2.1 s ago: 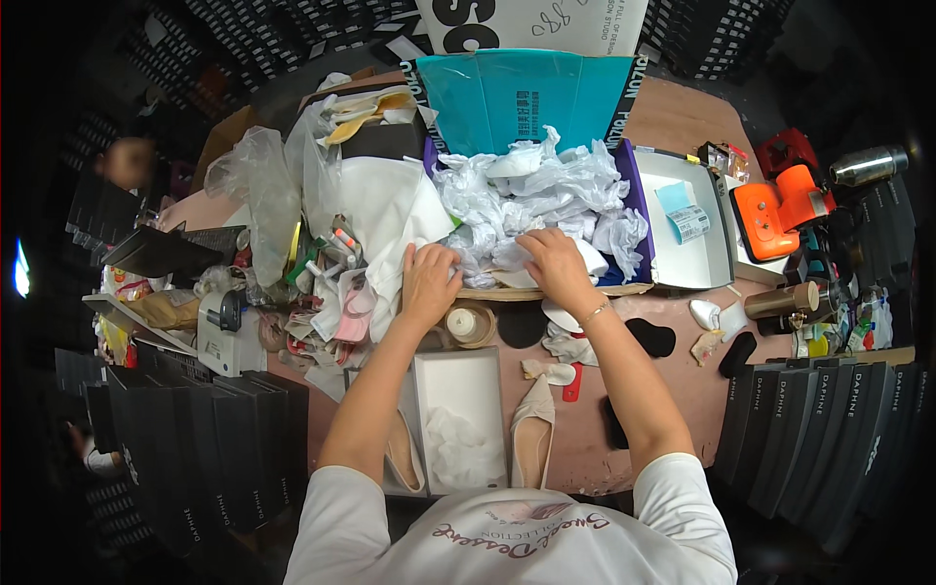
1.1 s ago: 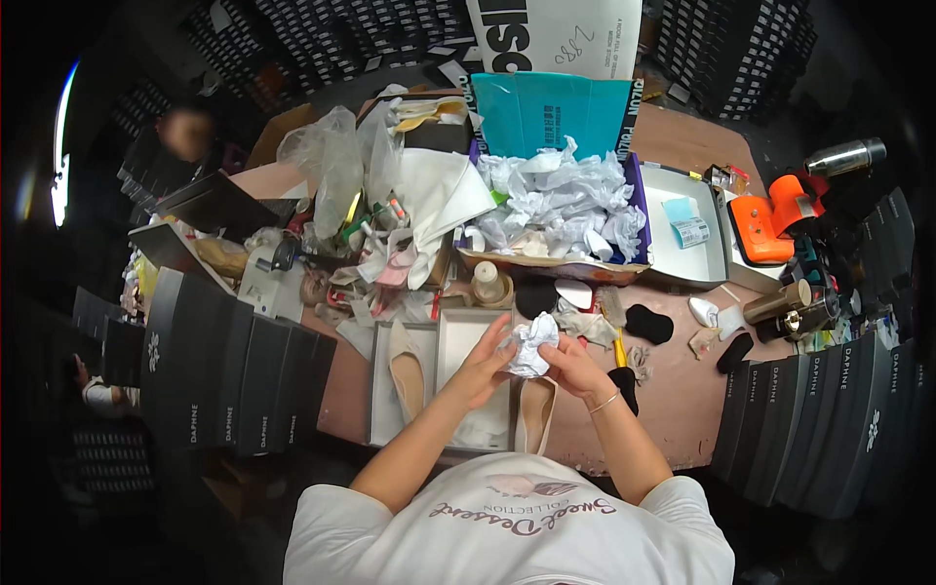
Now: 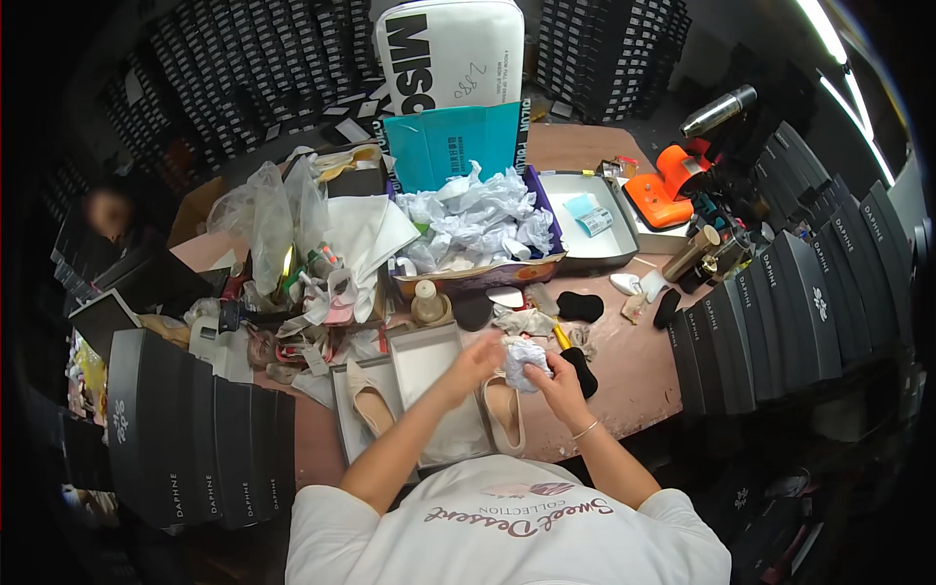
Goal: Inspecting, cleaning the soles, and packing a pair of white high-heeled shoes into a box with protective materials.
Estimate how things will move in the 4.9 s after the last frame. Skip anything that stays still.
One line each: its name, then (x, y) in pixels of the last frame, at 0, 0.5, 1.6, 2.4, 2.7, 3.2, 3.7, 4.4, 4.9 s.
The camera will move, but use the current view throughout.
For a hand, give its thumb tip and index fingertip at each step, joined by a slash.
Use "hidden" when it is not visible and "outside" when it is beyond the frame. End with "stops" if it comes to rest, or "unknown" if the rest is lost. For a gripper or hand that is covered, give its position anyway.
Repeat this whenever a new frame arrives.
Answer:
crumpled white tissue paper: (524, 363) (469, 407) (515, 403) (493, 275) (497, 295) hidden hidden hidden hidden
crumpled white tissue paper: (535, 230) (535, 230) (535, 230) (543, 231) (544, 277) (521, 289) (468, 302) (444, 358) (455, 373)
left hand: (500, 354)/(500, 333) (438, 403)/(437, 391) (472, 468)/(475, 442) (484, 289)/(479, 264) (491, 313)/(492, 289) (461, 275)/(458, 272) (462, 295)/(464, 293) (444, 348)/(447, 343) (457, 358)/(459, 352)
right hand: (527, 367)/(525, 356) (518, 375)/(517, 379) (534, 360)/(529, 351) (548, 243)/(552, 238) (559, 284)/(560, 286) (531, 305)/(533, 291) (494, 336)/(487, 327) (450, 238)/(453, 219) (466, 186)/(464, 190)

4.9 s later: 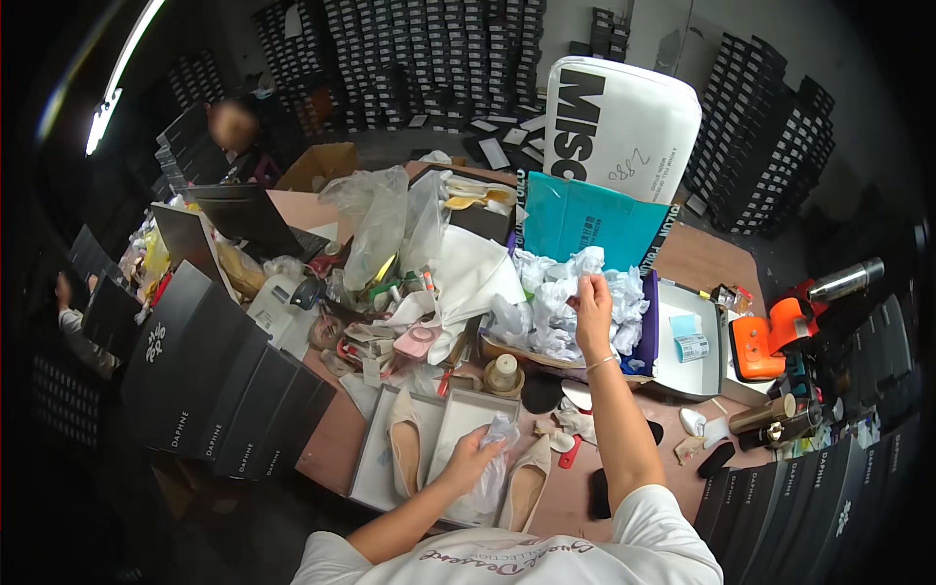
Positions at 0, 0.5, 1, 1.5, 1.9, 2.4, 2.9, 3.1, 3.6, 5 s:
crumpled white tissue paper: (494, 450) (487, 476) (479, 504) (459, 501) (473, 508) (531, 465) (471, 494) (467, 493) (486, 515) (557, 469)
left hand: (503, 439)/(507, 432) (493, 438)/(500, 437) (487, 481)/(492, 462) (448, 445)/(445, 439) (492, 467)/(484, 454) (436, 444)/(444, 437) (413, 425)/(443, 419) (458, 487)/(479, 463) (476, 515)/(492, 505) (451, 518)/(462, 484)
right hand: (583, 277)/(579, 279) (519, 520)/(518, 512) (481, 505)/(485, 497) (500, 515)/(514, 511) (487, 494)/(496, 484) (562, 457)/(555, 467) (506, 479)/(507, 469) (489, 485)/(486, 467) (511, 502)/(514, 460) (585, 452)/(589, 438)

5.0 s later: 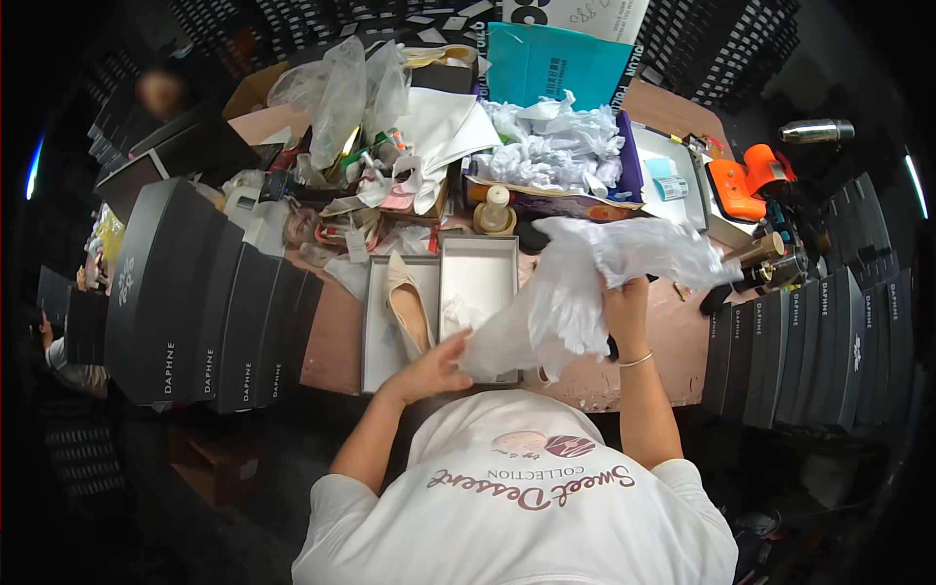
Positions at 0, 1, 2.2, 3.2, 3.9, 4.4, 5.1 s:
white high-heeled shoe: (578, 296) (578, 296) (578, 296) (578, 296) (578, 296) (578, 296) (562, 317)
crumpled white tissue paper: (578, 285) (517, 318) (519, 322) (528, 337) (533, 352) (523, 374) (547, 358)
left hand: (474, 377)/(476, 338) (494, 309)/(512, 290) (505, 327)/(513, 311) (510, 341)/(510, 315) (529, 360)/(529, 340) (517, 371)/(513, 360) (513, 334)/(528, 317)
right hand: (599, 270)/(600, 255) (540, 306)/(535, 287) (544, 342)/(537, 307) (533, 322)/(530, 312) (527, 377)/(539, 334) (529, 393)/(532, 358) (551, 373)/(546, 342)

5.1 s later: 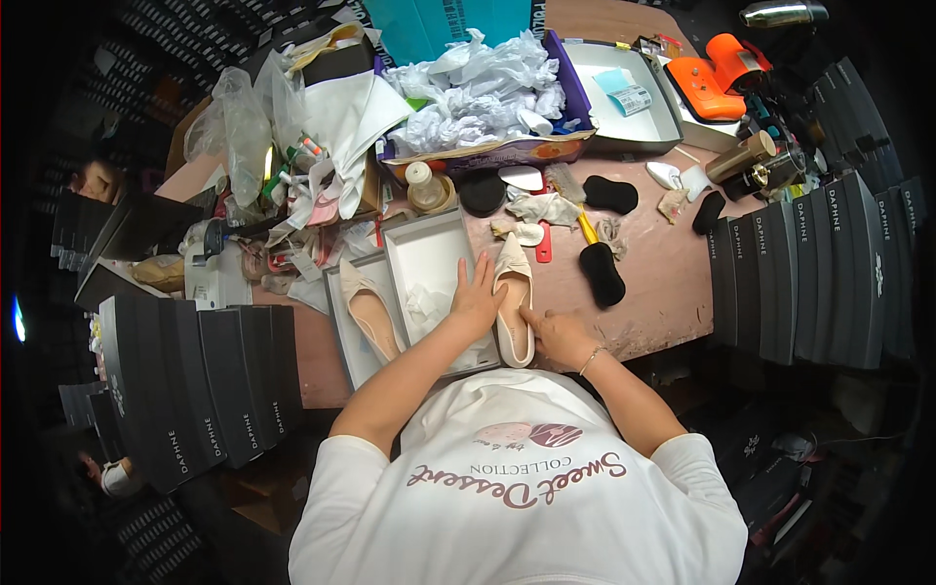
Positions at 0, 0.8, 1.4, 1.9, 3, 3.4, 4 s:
black sponge: (601, 275) (601, 275) (601, 275) (595, 268) (513, 287) (535, 336) (593, 279)
crumpled white tissue paper: (522, 332) (548, 305) (510, 325) (501, 361) (533, 364) (532, 362) (520, 335)
left hand: (489, 307)/(501, 284) (505, 360)/(515, 349) (489, 289)/(491, 275) (513, 366)/(515, 337) (532, 372)/(535, 359) (527, 368)/(528, 354) (514, 314)/(506, 284)
right hand: (538, 340)/(524, 309) (553, 317)/(556, 289) (518, 323)/(514, 307) (582, 292)/(597, 256) (520, 294)/(517, 287) (541, 327)/(535, 326) (519, 333)/(517, 307)

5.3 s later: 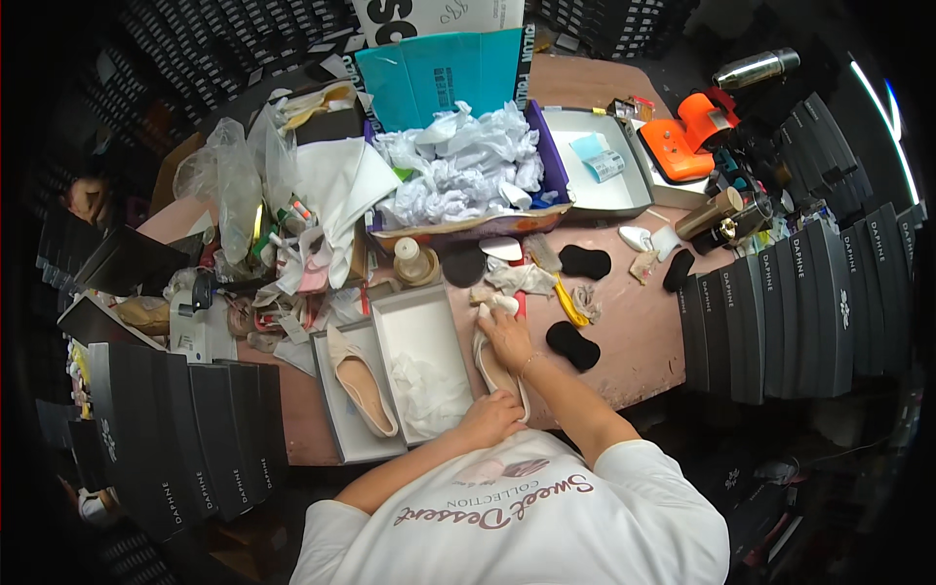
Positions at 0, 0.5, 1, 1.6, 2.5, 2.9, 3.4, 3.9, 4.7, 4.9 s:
crumpled white tissue paper: hidden (498, 127) (443, 253) (406, 350) (402, 354) (400, 361) (404, 346) (407, 347) (472, 407) (457, 399)
crumpled white tissue paper: hidden hidden hidden hidden hidden (505, 135) (497, 237) (464, 366) (473, 403) (458, 396)
left hand: (521, 431)/(518, 419) (489, 387)/(488, 373) (454, 266)/(453, 261) (372, 327)/(376, 315) (394, 360)/(388, 351) (398, 366)/(394, 357) (402, 356)/(398, 345) (397, 364)/(401, 351) (424, 374)/(448, 338) (437, 378)/(446, 341)
right hand: (495, 341)/(480, 322) (496, 146)/(495, 120) (494, 326)/(485, 315) (451, 359)/(454, 355) (455, 200)/(457, 197) (514, 136)/(516, 110) (501, 230)/(497, 226) (504, 348)/(494, 343) (476, 382)/(451, 331) (469, 367)/(464, 342)

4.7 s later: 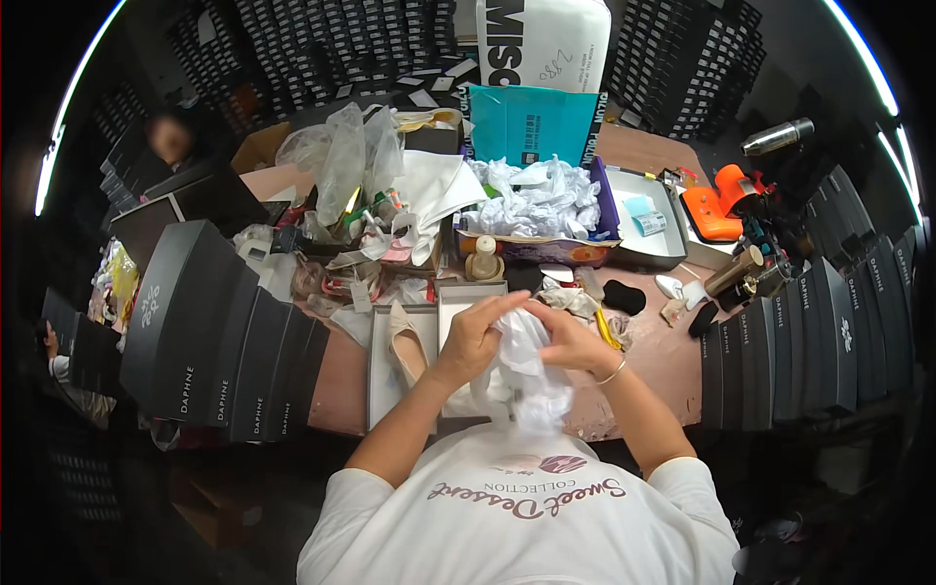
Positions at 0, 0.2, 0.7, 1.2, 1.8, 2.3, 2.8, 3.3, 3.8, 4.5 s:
white high-heeled shoe: (407, 344) (407, 344) (407, 344) (407, 344) (407, 344) (407, 344) (407, 344) (407, 344) (410, 352) (489, 378)
crumpled white tissue paper: (524, 366) (509, 364) (495, 381) (514, 391) (516, 377) (494, 381) (489, 388) (491, 409) (480, 388) (487, 355)
crumpled white tissue paper: (524, 366) (509, 365) (495, 382) (514, 391) (516, 378) (494, 381) (489, 389) (492, 410) (481, 389) (487, 355)
left hand: (490, 329)/(520, 297) (499, 337)/(511, 312) (477, 355)/(503, 356) (510, 380)/(514, 358) (505, 384)/(510, 370) (483, 379)/(493, 366) (476, 399)/(474, 387) (439, 393)/(433, 379) (419, 376)/(419, 359) (504, 406)/(497, 373)
right hand: (531, 345)/(519, 300) (525, 338)/(524, 318) (529, 380)/(514, 367) (525, 396)/(516, 371) (534, 394)/(521, 354) (532, 378)/(524, 364) (501, 387)/(497, 364) (491, 422)/(485, 390) (478, 401)/(479, 382) (490, 366)/(497, 340)

